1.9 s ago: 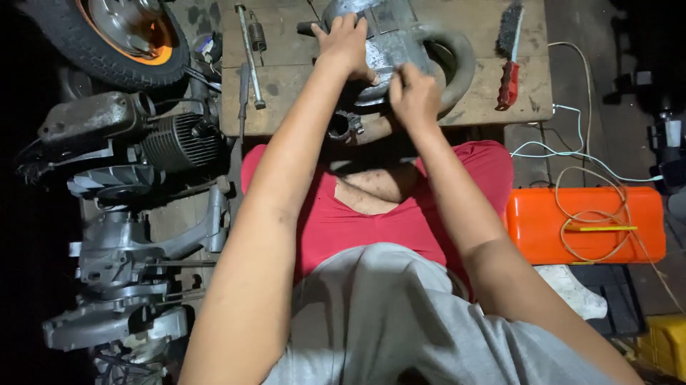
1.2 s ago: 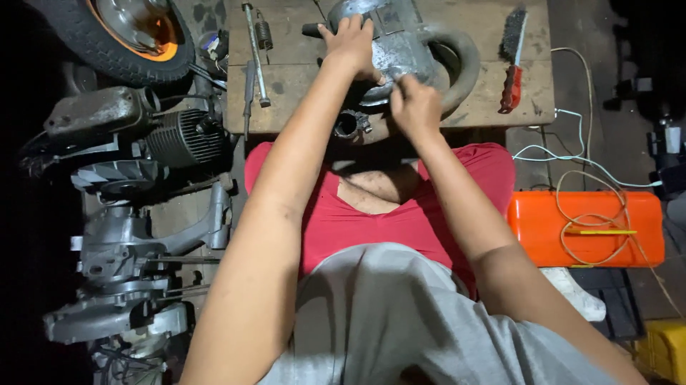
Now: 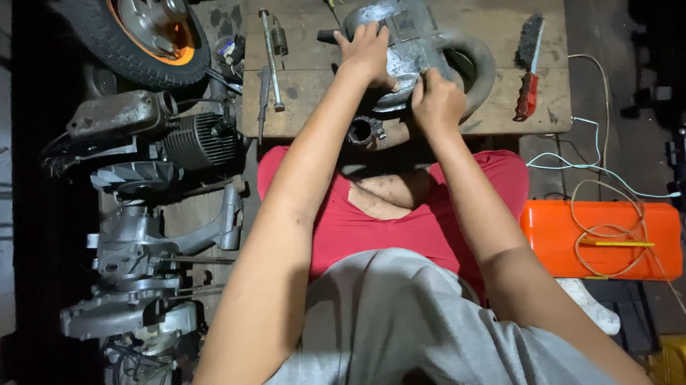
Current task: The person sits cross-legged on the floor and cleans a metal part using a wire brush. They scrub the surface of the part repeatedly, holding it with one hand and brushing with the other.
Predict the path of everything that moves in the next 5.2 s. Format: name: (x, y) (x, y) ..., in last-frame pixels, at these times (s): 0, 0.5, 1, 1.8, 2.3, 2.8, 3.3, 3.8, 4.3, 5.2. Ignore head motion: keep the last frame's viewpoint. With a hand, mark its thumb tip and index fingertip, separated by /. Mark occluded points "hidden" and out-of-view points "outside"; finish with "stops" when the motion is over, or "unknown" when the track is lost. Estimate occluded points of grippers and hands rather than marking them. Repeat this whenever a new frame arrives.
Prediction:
grey metal muffler with curved pipe: (405, 53) (407, 53) (408, 54) (413, 55) (413, 58) (417, 58) (419, 56) (416, 57) (411, 56) (409, 58)
small folded piece of sandpaper: (422, 72) (417, 78) (408, 81) (404, 81) (410, 75) (416, 69) (422, 63) (431, 55) (414, 65) (414, 68)
left hand: (393, 88)/(382, 29) (393, 90)/(381, 29) (394, 90)/(381, 30) (383, 74)/(376, 46) (375, 55)/(377, 45) (373, 57)/(378, 50) (375, 53)/(385, 47) (372, 50)/(391, 45) (371, 53)/(394, 41) (369, 58)/(388, 39)
right hand: (422, 82)/(428, 78) (417, 84)/(421, 76) (410, 90)/(414, 83) (407, 89)/(412, 86) (403, 97)/(403, 87) (411, 86)/(414, 76) (423, 71)/(431, 68) (431, 64)/(439, 66) (416, 72)/(422, 68) (415, 80)/(423, 81)

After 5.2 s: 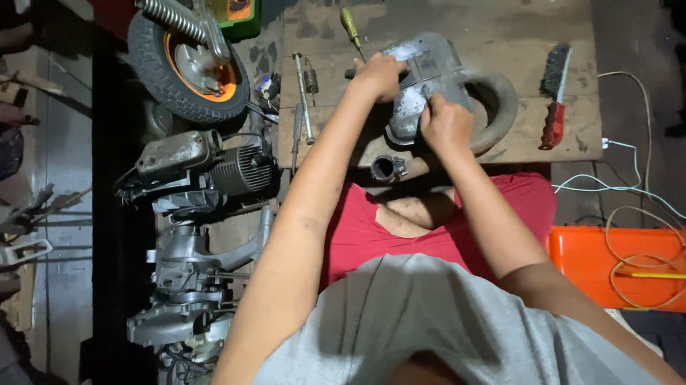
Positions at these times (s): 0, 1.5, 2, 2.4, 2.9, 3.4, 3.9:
small folded piece of sandpaper: (427, 96) hidden hidden (492, 41) (489, 55) (479, 83) (480, 96)
left hand: (386, 89)/(403, 70) (402, 118)/(403, 56) (403, 118)/(401, 57) (400, 120)/(400, 59) (392, 117)/(401, 58) (405, 101)/(387, 97) (420, 101)/(424, 47)
right hand: (428, 107)/(436, 107) (439, 59)/(444, 59) (467, 59)/(472, 51) (491, 52)/(500, 49) (488, 69)/(492, 62) (477, 96)/(482, 89) (480, 101)/(485, 103)

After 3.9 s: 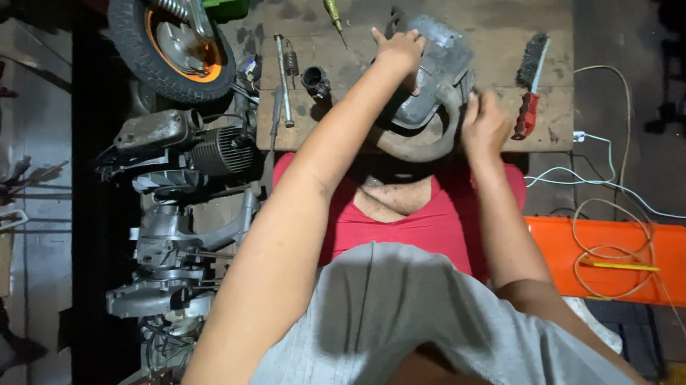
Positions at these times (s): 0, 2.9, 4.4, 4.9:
small folded piece of sandpaper: (475, 92) hidden (467, 46) (471, 49)
right hand: (474, 97)/(480, 99) (422, 24)/(426, 15) (466, 58)/(468, 53) (469, 63)/(469, 62)

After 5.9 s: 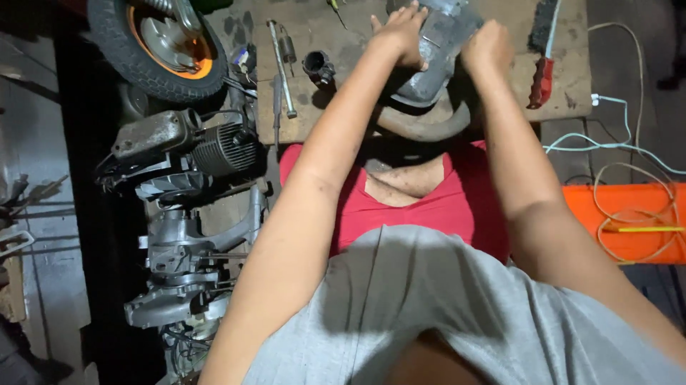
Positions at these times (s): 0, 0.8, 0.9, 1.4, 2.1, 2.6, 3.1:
grey metal muffler with curved pipe: (434, 51) (434, 52) (433, 50) (432, 51) (425, 55) (417, 68) (417, 64)
small folded piece of sandpaper: hidden hidden hidden hidden (485, 41) (488, 105) (496, 59)
left hand: (421, 67)/(422, 7) (421, 66)/(422, 7) (421, 67)/(422, 7) (421, 68)/(421, 6) (439, 57)/(427, 11) (447, 93)/(456, 29) (446, 74)/(452, 38)
right hand: (476, 39)/(480, 40) (476, 38)/(479, 40) (470, 36)/(476, 39) (485, 12)/(490, 9) (490, 37)/(494, 32) (485, 108)/(487, 107) (495, 65)/(494, 60)

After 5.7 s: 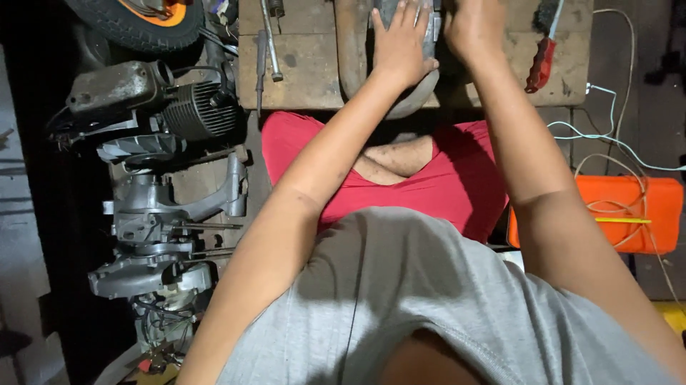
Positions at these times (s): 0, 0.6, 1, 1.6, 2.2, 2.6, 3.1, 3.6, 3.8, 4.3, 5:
grey metal muffler with curved pipe: (420, 34) (429, 32) (431, 29) (431, 23) (431, 28) (431, 31) (433, 32) (434, 30) (431, 34) (435, 30) (437, 25)
left hand: (433, 59)/(422, 1) (433, 64)/(423, 5) (418, 55)/(422, 7) (424, 57)/(413, 7) (415, 60)/(417, 14) (423, 72)/(411, 33) (419, 79)/(405, 45) (419, 84)/(407, 46) (421, 84)/(407, 44) (423, 82)/(411, 31) (423, 85)/(416, 29)
right hand: (456, 2)/outside (459, 9)/outside (435, 11)/(446, 8) (432, 6)/(442, 4) (420, 3)/(434, 2) outside (424, 7)/(435, 1) (424, 8)/(434, 5) (427, 4)/(436, 1) (420, 8)/(434, 4) (426, 14)/(437, 13)

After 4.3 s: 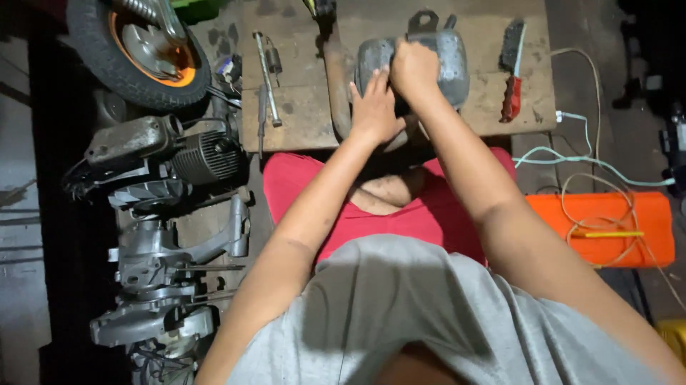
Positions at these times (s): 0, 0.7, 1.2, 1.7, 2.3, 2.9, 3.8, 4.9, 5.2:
grey metal muffler with curved pipe: (407, 75) (409, 70) (406, 68) (405, 68) (405, 68) (406, 68) (403, 64) stops
left hand: (400, 119)/(386, 76) (401, 121)/(390, 74) (392, 117)/(388, 65) (390, 104)/(385, 63) (392, 110)/(386, 60) (393, 101)/(387, 60) (396, 106)/(382, 54) (393, 98)/(383, 50) (385, 95)/(385, 52)
right hand: (392, 57)/(404, 54) (398, 62)/(408, 60) (401, 71)/(409, 70) (404, 81)/(409, 79) (408, 78)/(411, 76) (400, 65)/(406, 62) (393, 57)/(402, 53) (394, 61)/(401, 60) (397, 64)/(406, 64)

